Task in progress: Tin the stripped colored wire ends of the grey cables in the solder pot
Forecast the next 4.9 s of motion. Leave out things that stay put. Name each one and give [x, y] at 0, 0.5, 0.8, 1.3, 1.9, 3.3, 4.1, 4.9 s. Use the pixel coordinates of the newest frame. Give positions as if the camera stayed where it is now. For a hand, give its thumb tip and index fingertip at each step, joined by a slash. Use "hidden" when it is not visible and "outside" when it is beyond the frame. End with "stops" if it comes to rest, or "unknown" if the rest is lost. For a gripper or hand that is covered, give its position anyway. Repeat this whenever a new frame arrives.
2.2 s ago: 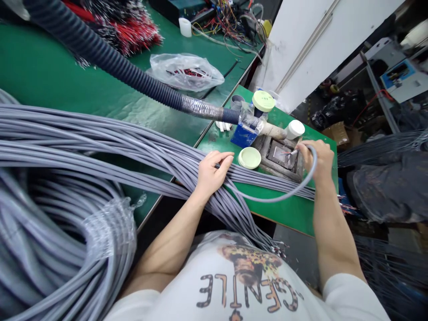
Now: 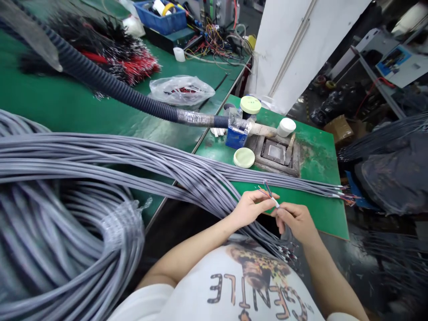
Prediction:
grey cable with stripped colored wire ends: [288, 229] [292, 230] [295, 225] [299, 218] [290, 193] [290, 190] [289, 191] [284, 197]
left hand: [276, 202]/[274, 205] [270, 194]/[266, 194] [273, 194]/[268, 196] [275, 190]/[273, 192] [267, 186]/[268, 188] stops
right hand: [277, 210]/[274, 219] [278, 205]/[270, 212] [274, 194]/[273, 194] [281, 176]/[286, 184] [280, 154]/[286, 158] [281, 154]/[285, 158] [281, 154]/[287, 157] [250, 154]/[254, 157]

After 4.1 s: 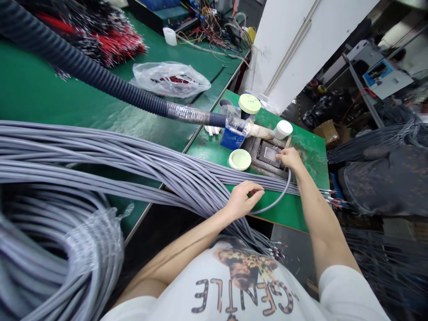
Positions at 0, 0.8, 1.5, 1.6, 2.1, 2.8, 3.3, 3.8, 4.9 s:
grey cable with stripped colored wire ends: [283, 194] [279, 202] [286, 197] [288, 194] [284, 191] [294, 196] [293, 226] [289, 227] [293, 212]
left hand: [263, 192]/[264, 193] [263, 192]/[264, 193] [262, 192]/[263, 194] [262, 192]/[263, 194] [262, 192]/[263, 194] [261, 192]/[263, 194] [273, 193]/[272, 186] [270, 185]/[268, 183] [275, 200]/[277, 197]
right hand: [277, 156]/[283, 160] [246, 156]/[251, 159] [268, 152]/[276, 157] [273, 154]/[281, 158] [276, 156]/[281, 159] [279, 154]/[290, 159] [278, 178]/[278, 186] [272, 184]/[271, 187] [279, 164]/[282, 170]

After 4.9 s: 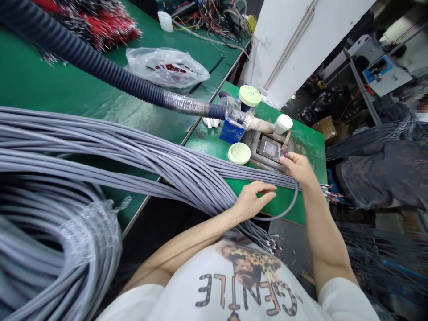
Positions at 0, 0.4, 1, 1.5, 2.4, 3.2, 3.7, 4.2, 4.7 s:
grey cable with stripped colored wire ends: [292, 205] [285, 192] [283, 189] [290, 193] [288, 222] [290, 224] [289, 224] [289, 222] [279, 201]
left hand: [275, 194]/[276, 190] [260, 189]/[263, 187] [259, 188]/[262, 187] [259, 188]/[262, 187] [278, 184]/[275, 189] [279, 187]/[276, 191] [277, 186]/[275, 191] [276, 185]/[273, 186] [253, 185]/[255, 184]
right hand: [279, 158]/[283, 164] [277, 152]/[281, 157] [275, 151]/[279, 154] [280, 147]/[281, 155] [277, 179]/[266, 173] [280, 189]/[273, 177] [276, 192]/[272, 182] [278, 184]/[276, 187] [255, 150]/[258, 157]

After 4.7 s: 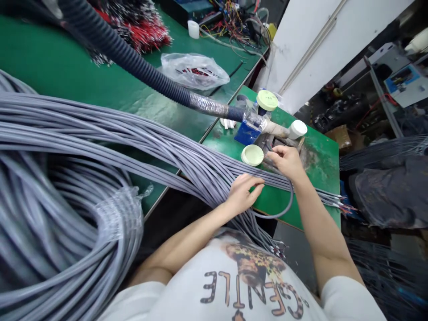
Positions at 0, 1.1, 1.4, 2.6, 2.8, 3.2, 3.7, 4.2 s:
grey cable with stripped colored wire ends: [290, 205] [294, 195] [290, 196] [306, 215] [307, 222] [308, 227] [307, 230] [305, 224]
left hand: [265, 187]/[267, 186] [264, 187]/[266, 187] [265, 187]/[267, 187] [265, 186]/[267, 186] [272, 186]/[273, 183] [286, 187]/[284, 177] [293, 187]/[285, 185] [290, 187]/[284, 186]
right hand: [269, 153]/[271, 160] [292, 151]/[294, 157] [291, 153]/[292, 157] [300, 174]/[298, 174] [297, 185]/[296, 176] [295, 193]/[295, 180] [290, 195]/[289, 185] [290, 183]/[289, 188]

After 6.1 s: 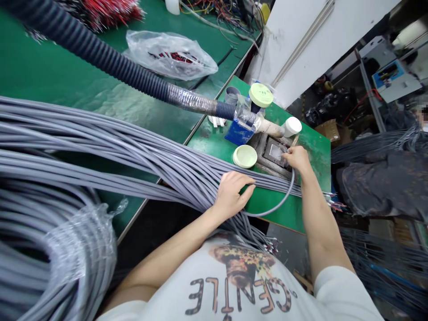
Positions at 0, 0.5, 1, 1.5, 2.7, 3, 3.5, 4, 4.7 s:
grey cable with stripped colored wire ends: [286, 196] [296, 203] [306, 234] [303, 242] [303, 251] [290, 209] [277, 236] [275, 231] [280, 213]
left hand: [254, 186]/[255, 184] [253, 186]/[255, 184] [258, 188]/[259, 186] [282, 192]/[278, 190] [276, 208]/[275, 203] [281, 196]/[278, 195] [290, 206]/[284, 207] [284, 195]/[281, 194] [276, 195]/[275, 190]
right hand: [285, 155]/[287, 160] [289, 156]/[296, 164] [288, 190]/[286, 192] [277, 199]/[275, 200] [281, 213]/[279, 187] [287, 214]/[286, 191] [283, 208]/[289, 197] [288, 193]/[285, 193] [274, 164]/[275, 171]

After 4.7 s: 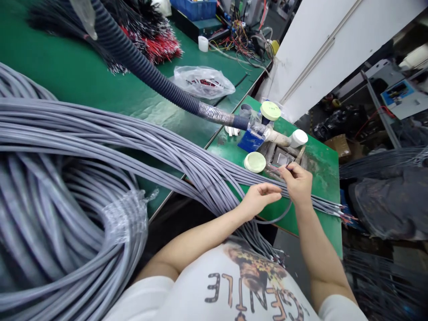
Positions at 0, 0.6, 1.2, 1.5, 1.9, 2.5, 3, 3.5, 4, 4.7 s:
grey cable with stripped colored wire ends: [286, 212] [285, 202] [294, 198] [294, 197] [292, 196] [301, 205] [304, 212] [306, 224] [323, 271] [320, 288]
left hand: [282, 195]/[282, 191] [269, 194]/[273, 194] [268, 193]/[269, 193] [268, 193]/[269, 193] [268, 193]/[269, 193] [268, 193]/[269, 193] [268, 194]/[270, 194] [267, 194]/[269, 194] [266, 196]/[266, 194] [265, 199]/[264, 195]
right hand: [281, 167]/[282, 174] [260, 157]/[266, 163] [280, 154]/[286, 161] [293, 157]/[297, 164] [290, 158]/[294, 164] [305, 166]/[306, 172] [307, 180]/[307, 186] [313, 193]/[315, 198] [357, 269]/[355, 280] [341, 270]/[340, 283]

